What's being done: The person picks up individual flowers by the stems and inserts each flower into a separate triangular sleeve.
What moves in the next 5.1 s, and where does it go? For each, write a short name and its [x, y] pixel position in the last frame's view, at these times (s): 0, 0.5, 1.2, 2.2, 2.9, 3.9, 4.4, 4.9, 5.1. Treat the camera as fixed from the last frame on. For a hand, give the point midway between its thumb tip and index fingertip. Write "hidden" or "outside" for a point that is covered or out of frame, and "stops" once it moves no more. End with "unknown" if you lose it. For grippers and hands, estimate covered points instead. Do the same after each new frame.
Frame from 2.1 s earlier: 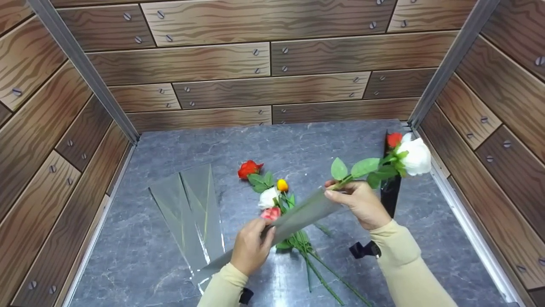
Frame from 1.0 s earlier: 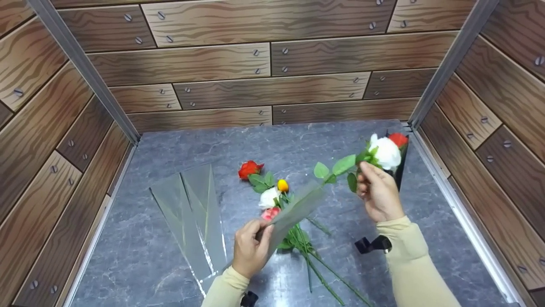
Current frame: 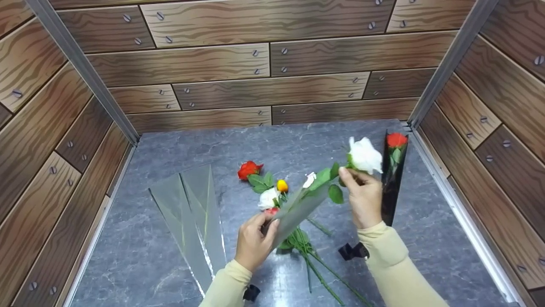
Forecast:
white rose: [322, 182] [303, 195] [303, 192] [292, 200] [290, 205] [336, 178] [333, 146] [350, 138] [355, 142]
clear triangular sleeve: [290, 218] [284, 218] [284, 215] [279, 213] [281, 212] [318, 198] [321, 177] [344, 166] [349, 168]
left hand: [285, 222] [285, 217] [284, 217] [278, 213] [283, 210] [295, 234] [311, 221] [340, 233] [347, 231]
right hand: [347, 173] [328, 183] [353, 171] [328, 184] [331, 181] [354, 162] [317, 190] [344, 179] [350, 179]

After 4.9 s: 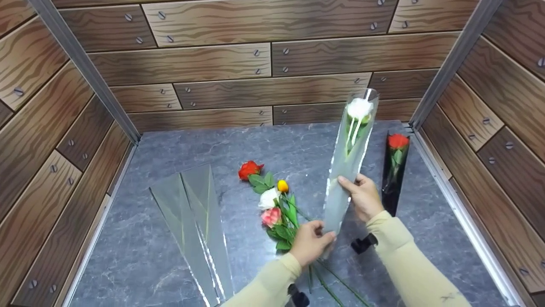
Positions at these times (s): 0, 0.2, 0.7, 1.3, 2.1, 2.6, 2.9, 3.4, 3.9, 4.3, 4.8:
white rose: [352, 139] [356, 143] [365, 150] [374, 159] [378, 162] stops
clear triangular sleeve: [345, 166] [350, 169] [363, 170] [371, 172] [379, 177] [381, 181] [387, 189] stops
clear triangular sleeve: [205, 216] [205, 216] [205, 216] [205, 216] [205, 216] [205, 216] [205, 216] [206, 217] [207, 214] [206, 213] [233, 203]
left hand: [340, 234] [348, 232] [361, 238] [371, 237] [388, 243] [366, 235] [312, 224] [226, 252] [230, 258] [224, 241] [273, 214]
right hand: [345, 180] [351, 180] [367, 185] [380, 188] [393, 193] [391, 180] [374, 184] [370, 208] [372, 217] [368, 219] [319, 224]

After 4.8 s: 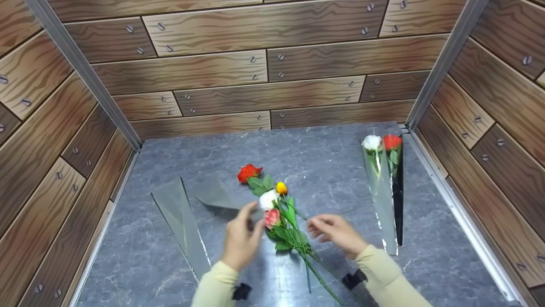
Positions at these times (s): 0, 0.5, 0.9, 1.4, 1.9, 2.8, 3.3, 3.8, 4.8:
clear triangular sleeve: [232, 205] [256, 209] [271, 212] [302, 206] [344, 222] [315, 217] [309, 219] [307, 217] [307, 224]
left hand: [270, 214] [310, 223] [307, 226] [314, 241] [288, 260] [229, 235] [229, 237] [225, 240] [293, 230]
right hand: [317, 224] [305, 227] [313, 221] [337, 209] [374, 202] [377, 212] [378, 209] [376, 206] [362, 212]

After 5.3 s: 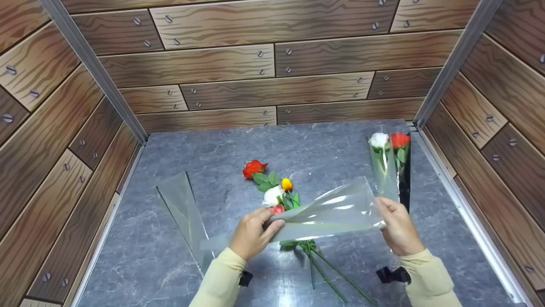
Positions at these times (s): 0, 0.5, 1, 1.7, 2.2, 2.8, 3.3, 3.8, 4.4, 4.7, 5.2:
clear triangular sleeve: [307, 222] [298, 221] [268, 190] [263, 192] [263, 194] [269, 195] [284, 209] [290, 221] [287, 227] [284, 229] [288, 225]
white rose: [281, 203] [281, 203] [281, 203] [289, 226] [291, 223] [299, 210] [316, 202] [340, 175] [399, 165] [405, 163] [365, 174]
left hand: [288, 224] [279, 223] [252, 213] [246, 220] [245, 222] [250, 223] [263, 227] [267, 231] [262, 234] [260, 236] [265, 231]
right hand: [376, 204] [363, 207] [339, 213] [309, 249] [317, 243] [322, 232] [332, 217] [357, 197] [389, 179] [397, 176] [361, 188]

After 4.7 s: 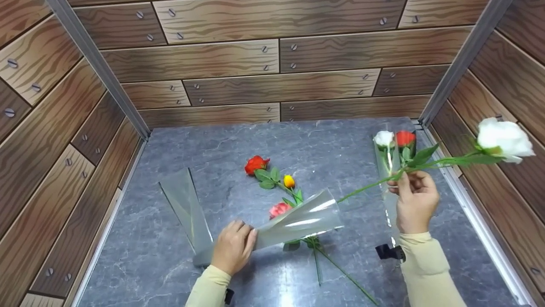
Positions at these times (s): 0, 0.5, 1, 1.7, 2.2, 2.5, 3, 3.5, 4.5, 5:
clear triangular sleeve: [288, 227] [291, 223] [289, 228] [295, 222] [292, 211] [292, 211] [292, 213] [294, 217] [293, 225] [291, 217]
white rose: [426, 166] [383, 177] [358, 188] [347, 193] [335, 184] [336, 184] [343, 188] [347, 190] [342, 194] [337, 193]
left hand: [263, 234] [268, 229] [272, 232] [279, 235] [270, 233] [271, 234] [275, 233] [276, 232] [283, 228] [277, 221]
right hand: [403, 176] [367, 187] [344, 196] [333, 201] [359, 184] [370, 174] stops

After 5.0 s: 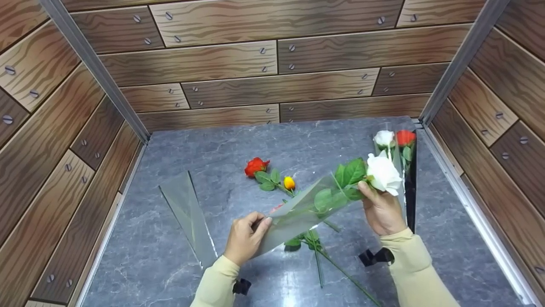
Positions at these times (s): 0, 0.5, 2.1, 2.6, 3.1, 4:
clear triangular sleeve: [291, 219] [287, 229] [285, 220] [301, 213] [329, 207] [336, 178]
white rose: [337, 195] [316, 211] [301, 211] [316, 203] [355, 188] [338, 151]
left hand: [278, 224] [282, 222] [284, 216] [298, 219] [296, 248] [338, 242]
right hand: [369, 177] [348, 187] [348, 188] [346, 182] [387, 165] [343, 197]

